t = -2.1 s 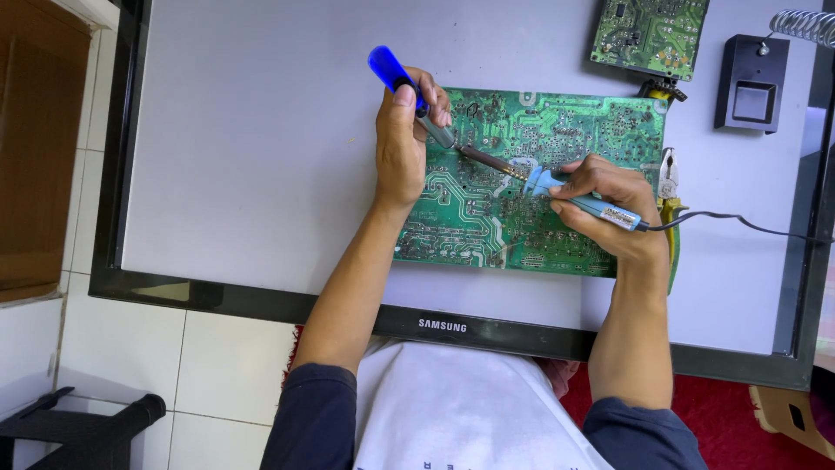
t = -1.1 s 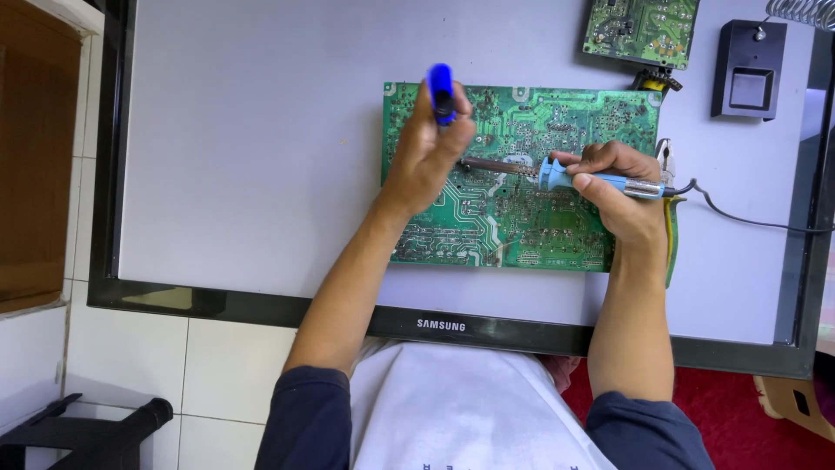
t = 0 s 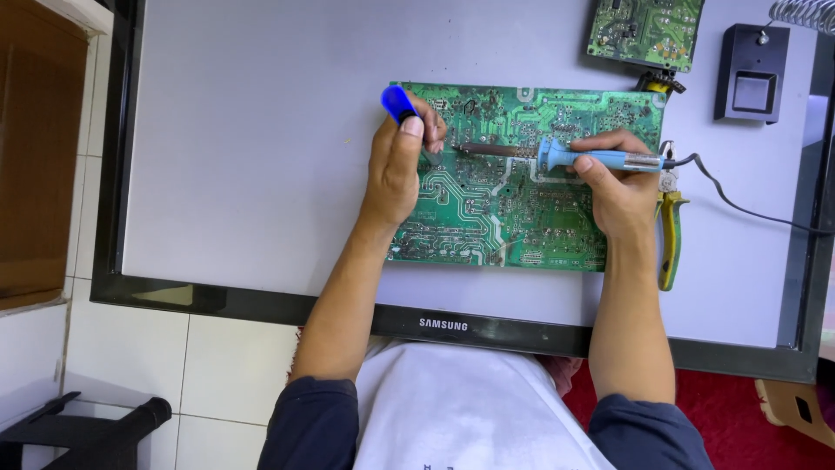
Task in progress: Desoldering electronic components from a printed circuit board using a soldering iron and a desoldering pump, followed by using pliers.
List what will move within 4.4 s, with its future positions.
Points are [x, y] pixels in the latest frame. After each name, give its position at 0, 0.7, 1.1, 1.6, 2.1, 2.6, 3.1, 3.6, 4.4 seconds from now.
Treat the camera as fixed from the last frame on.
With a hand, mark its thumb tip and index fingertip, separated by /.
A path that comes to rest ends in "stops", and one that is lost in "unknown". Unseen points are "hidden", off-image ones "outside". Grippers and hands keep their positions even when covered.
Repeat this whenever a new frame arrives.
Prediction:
blue and silver desoldering pump: [410, 120] [375, 133] [378, 133] [375, 131] [382, 114] [406, 110] [422, 109] [424, 112] [405, 135]
light blue soldering iron: [555, 154] [552, 156] [552, 160] [555, 156] [556, 154] [555, 152] [557, 152] [574, 155] [559, 149]
left hand: [413, 119]/[432, 138] [357, 122]/[390, 134] [359, 122]/[392, 134] [358, 122]/[389, 133] [362, 104]/[396, 111] [398, 103]/[420, 109] [418, 101]/[438, 111] [415, 102]/[441, 111] [367, 124]/[420, 141]
right hand: [575, 158]/[584, 145] [561, 159]/[571, 145] [565, 161]/[573, 153] [572, 155]/[576, 146] [575, 153]/[581, 143] [578, 148]/[580, 148] [587, 142]/[587, 148] [603, 151]/[606, 151] [586, 148]/[585, 144]

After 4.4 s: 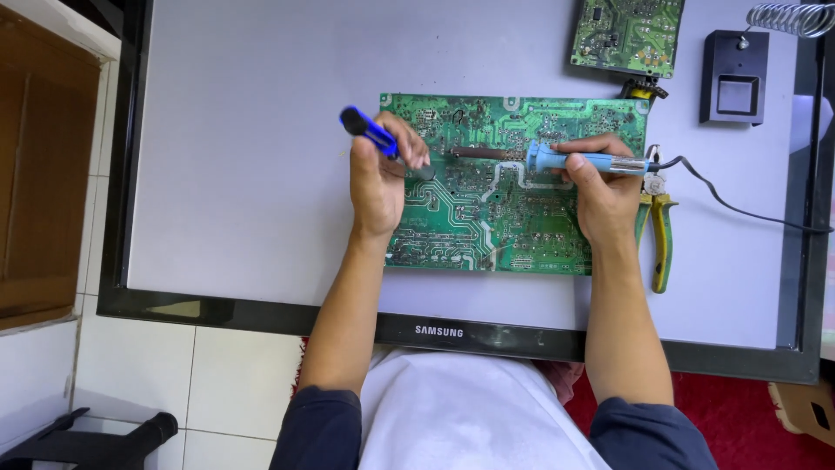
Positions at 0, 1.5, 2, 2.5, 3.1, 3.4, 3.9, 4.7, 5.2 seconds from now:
light blue soldering iron: [544, 157] [536, 163] [539, 160] [538, 165] [545, 153] [541, 144] [538, 151] [522, 169] [537, 176]
left hand: [353, 138]/[406, 153] [396, 148]/[420, 160] [399, 150]/[424, 160] [397, 148]/[422, 160] [395, 151]/[420, 161] [397, 150]/[421, 161] [384, 149]/[411, 160] stops
right hand: [569, 155]/[569, 151] [553, 163]/[557, 160] [557, 159]/[558, 154] [551, 170]/[556, 164] [568, 148]/[570, 143] [570, 139]/[576, 136] [561, 169]/[567, 148] [537, 177]/[546, 167] [562, 176]/[571, 179]

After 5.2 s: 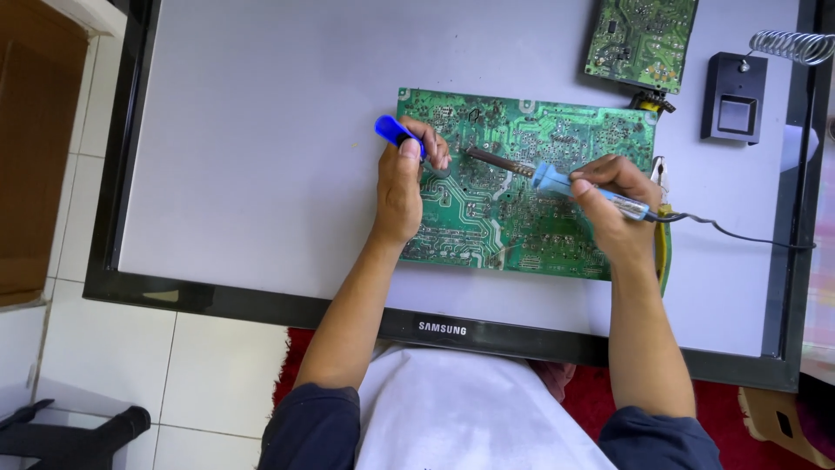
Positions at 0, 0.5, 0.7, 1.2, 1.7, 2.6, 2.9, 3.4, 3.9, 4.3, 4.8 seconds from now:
blue and silver desoldering pump: [410, 145] [407, 145] [407, 142] [411, 137] [406, 136] [428, 103] [436, 105] [426, 97] [414, 138] [431, 123] [419, 130]
light blue soldering iron: [551, 179] [546, 179] [548, 174] [536, 153] [538, 138] [571, 143] [585, 160] [583, 157] [555, 155] [542, 165] [544, 138]
left hand: [408, 139]/[433, 154] [407, 140]/[431, 155] [404, 137]/[430, 151] [407, 134]/[433, 148] [408, 133]/[427, 144] [428, 92]/[446, 107] [438, 97]/[455, 111] [449, 96]/[451, 103] [395, 122]/[430, 159] [431, 120]/[450, 139] [417, 124]/[440, 144]
right hand: [576, 180]/[584, 183] [574, 177]/[580, 183] [579, 169]/[579, 183] [552, 145]/[561, 152] [571, 106]/[584, 142] [621, 114]/[618, 151] [640, 133]/[637, 170] [634, 132]/[632, 163] [597, 131]/[592, 161] [556, 171]/[570, 169] [575, 117]/[578, 141]

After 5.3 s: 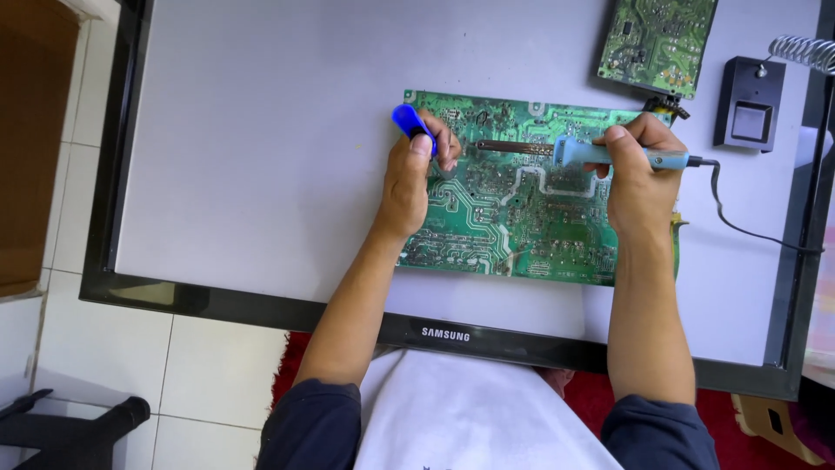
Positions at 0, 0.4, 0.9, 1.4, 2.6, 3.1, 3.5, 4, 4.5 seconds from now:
blue and silver desoldering pump: [421, 140] [419, 140] [418, 145] [415, 146] [416, 142] [446, 99] [460, 100] [419, 100] [444, 147]
light blue soldering iron: [571, 151] [559, 162] [566, 165] [565, 173] [560, 168] [587, 169] [599, 168] [601, 158] [586, 154]
left hand: [422, 136]/[446, 156] [419, 137]/[443, 156] [420, 141]/[442, 160] [415, 144]/[439, 161] [413, 138]/[438, 156] [447, 94]/[467, 114] [463, 96]/[477, 116] [433, 91]/[444, 95] [434, 140]/[458, 172]
right hand: [612, 133]/[611, 157] [583, 155]/[594, 157] [588, 169]/[598, 163] [582, 190]/[592, 178] [581, 176]/[589, 170] [630, 156]/[631, 171] [643, 155]/[642, 172] [659, 142]/[646, 158] [636, 143]/[618, 147]

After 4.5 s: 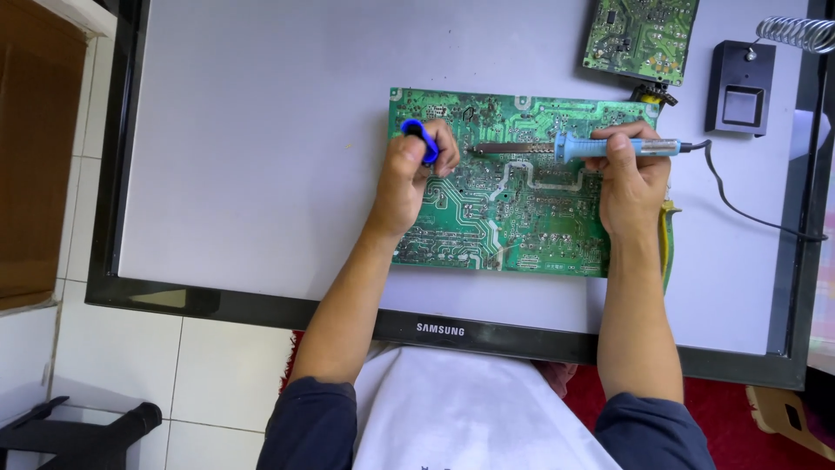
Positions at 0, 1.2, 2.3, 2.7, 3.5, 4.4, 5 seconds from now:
blue and silver desoldering pump: [424, 146] [416, 139] [421, 112] [429, 112] [452, 134] [348, 135] [357, 149]
light blue soldering iron: [571, 148] [573, 149] [569, 151] [571, 156] [591, 156] [599, 165] outside
left hand: [411, 140]/[441, 170] [409, 134]/[436, 150] [422, 106]/[439, 120] [432, 106]/[450, 123] [476, 143]/[477, 143] [340, 89]/[360, 120] [373, 126]/[369, 129]
right hand: [620, 134]/[604, 139] [610, 137]/[612, 141] [600, 145]/[604, 146] [596, 153]/[599, 147] [624, 145]/[626, 149] [639, 111]/[612, 142] outside

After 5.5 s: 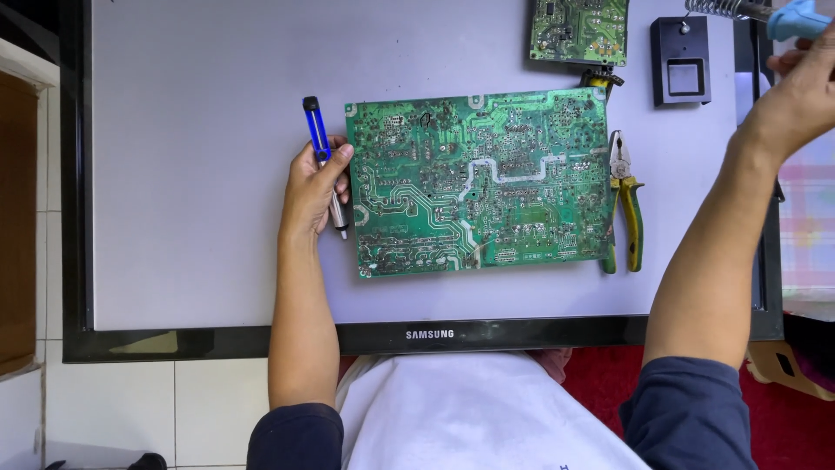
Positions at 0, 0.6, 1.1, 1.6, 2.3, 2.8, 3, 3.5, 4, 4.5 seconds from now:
light blue soldering iron: [793, 20] [784, 34] [759, 37] stops
yellow and green pliers: [622, 183] [622, 183] [612, 185] [623, 160] [457, 160] [461, 169] [470, 159] [466, 163] [467, 165] [482, 154]
left hand: [350, 148]/[343, 144] [351, 147]/[342, 146] [357, 155]/[347, 148] [367, 155]/[356, 150] stops
right hand: outside/[808, 32] [789, 64]/[817, 54] [610, 247]/[653, 186] [609, 217]/[641, 173] [499, 191]/[488, 137] [503, 200]/[491, 145] [508, 194]/[501, 134] [503, 202]/[496, 148] [503, 193]/[494, 155] [507, 195]/[498, 160]

